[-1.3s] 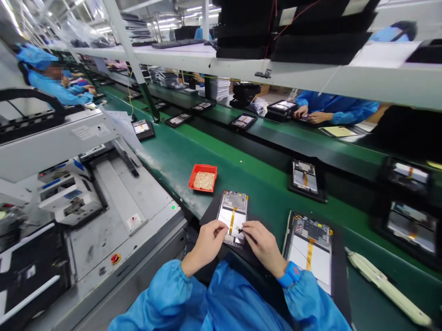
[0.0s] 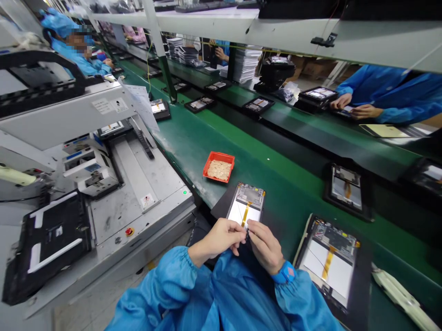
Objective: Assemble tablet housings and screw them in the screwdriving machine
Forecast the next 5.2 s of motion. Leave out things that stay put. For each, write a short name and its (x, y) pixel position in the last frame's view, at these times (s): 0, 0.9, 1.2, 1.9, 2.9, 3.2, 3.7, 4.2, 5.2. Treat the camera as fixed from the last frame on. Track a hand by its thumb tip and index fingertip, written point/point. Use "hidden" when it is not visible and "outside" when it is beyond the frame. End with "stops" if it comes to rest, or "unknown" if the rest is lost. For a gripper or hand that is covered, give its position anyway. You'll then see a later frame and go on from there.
left hand: (251, 237)/(248, 239) (248, 236)/(245, 237) (247, 235)/(245, 237) (246, 234)/(243, 237) (242, 233)/(240, 240) (243, 232)/(240, 239) (241, 228)/(239, 234) (240, 225)/(237, 231) (211, 173)/(215, 170)
right hand: (252, 240)/(245, 233) (248, 235)/(244, 230) (248, 233)/(244, 230) (247, 232)/(244, 229) (246, 236)/(241, 231) (245, 237)/(240, 231) (244, 234)/(239, 227) (242, 228)/(238, 225) (248, 230)/(250, 233)

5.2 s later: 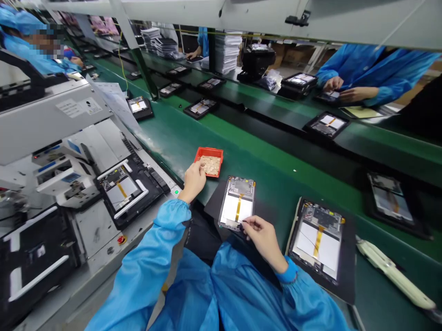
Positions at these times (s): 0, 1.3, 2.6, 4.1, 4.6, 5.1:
open-backed tablet with orange ribbon cable: (238, 204) (238, 204) (244, 204) (120, 180) (119, 183) (110, 176)
open-backed tablet with orange ribbon cable: (120, 188) (120, 188) (120, 188) (157, 144) (182, 163) (212, 184)
left hand: (201, 169)/(205, 165) (225, 238)/(233, 227) (236, 219)/(230, 223) (106, 191)/(113, 197) (127, 212)/(134, 199) (178, 202)/(183, 193)
right hand: (242, 221)/(244, 224) (237, 226)/(239, 229) (261, 217)/(258, 214) (156, 131)/(156, 129) unknown

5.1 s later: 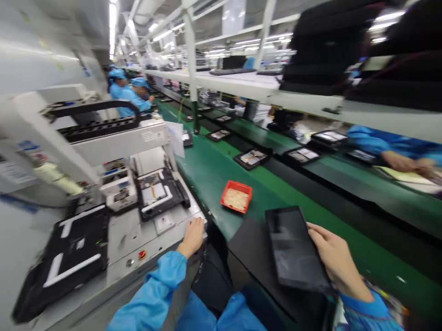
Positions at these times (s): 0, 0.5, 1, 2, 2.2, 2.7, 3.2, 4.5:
open-backed tablet with orange ribbon cable: (241, 222) (280, 262) (275, 264) (294, 280) (275, 271) (273, 256) (368, 236) (402, 251)
open-backed tablet with orange ribbon cable: outside outside outside (299, 287) (278, 280) (275, 266) (270, 268) (265, 259)
black foam pad with beige edge: outside outside outside (355, 309) (420, 281) (370, 235) stops
left hand: (201, 231)/(206, 222) (277, 272)/(272, 260) (271, 276)/(261, 257) (280, 289)/(278, 272) (263, 277)/(260, 262) (266, 264)/(260, 248) (269, 251)/(264, 244) (248, 282)/(250, 275)

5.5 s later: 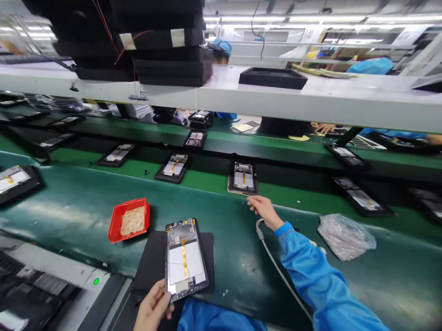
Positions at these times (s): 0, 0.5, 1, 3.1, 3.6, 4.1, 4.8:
open-backed tablet with orange ribbon cable: (185, 258) (172, 258) hidden hidden (165, 207) (195, 158) (179, 181)
open-backed tablet with orange ribbon cable: (174, 166) (174, 166) (174, 166) hidden (196, 149) (193, 174) (183, 245)
black foam mat: (174, 263) (174, 263) (198, 239) (192, 247) stops
left hand: (173, 288)/(173, 278) (160, 300)/(161, 288) unknown
right hand: (248, 201)/(245, 201) (216, 237)/(214, 225) (216, 235)/(218, 231) unknown

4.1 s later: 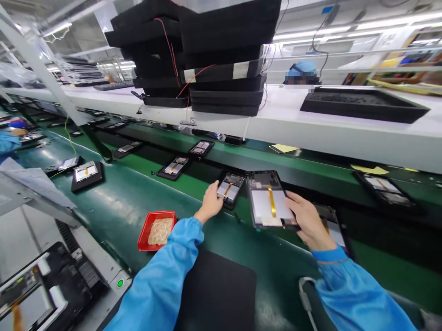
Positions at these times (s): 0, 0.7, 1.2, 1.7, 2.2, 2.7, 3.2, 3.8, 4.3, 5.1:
open-backed tablet with orange ribbon cable: (229, 188) (217, 234) stops
open-backed tablet with orange ribbon cable: (222, 205) (205, 297) (201, 300) (194, 306) (194, 300) (202, 293) (199, 298) (199, 290) (205, 285) (213, 279)
left hand: (226, 200)/(223, 185) (177, 312)/(181, 308) (190, 306)/(201, 302) (191, 314)/(197, 315) (189, 320)/(197, 319) (188, 319)/(195, 323) (147, 231)/(146, 232) (164, 324)/(177, 317) outside/(210, 329) unknown

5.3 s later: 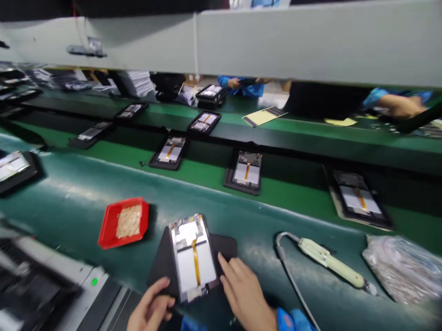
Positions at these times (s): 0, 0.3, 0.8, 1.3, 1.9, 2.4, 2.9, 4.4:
open-backed tablet with orange ribbon cable: outside outside outside outside outside outside (123, 232) (185, 239)
open-backed tablet with orange ribbon cable: (193, 257) (175, 269) (140, 300) hidden hidden outside outside outside
left hand: (168, 288)/(172, 271) (176, 275)/(176, 264) (157, 298)/(165, 283) outside outside outside outside (167, 271)/(171, 242)
right hand: (224, 275)/(216, 256) (217, 269)/(212, 251) (189, 285)/(197, 251) (20, 321)/(29, 303) outside outside (90, 210)/(99, 192) (205, 154)/(198, 147)

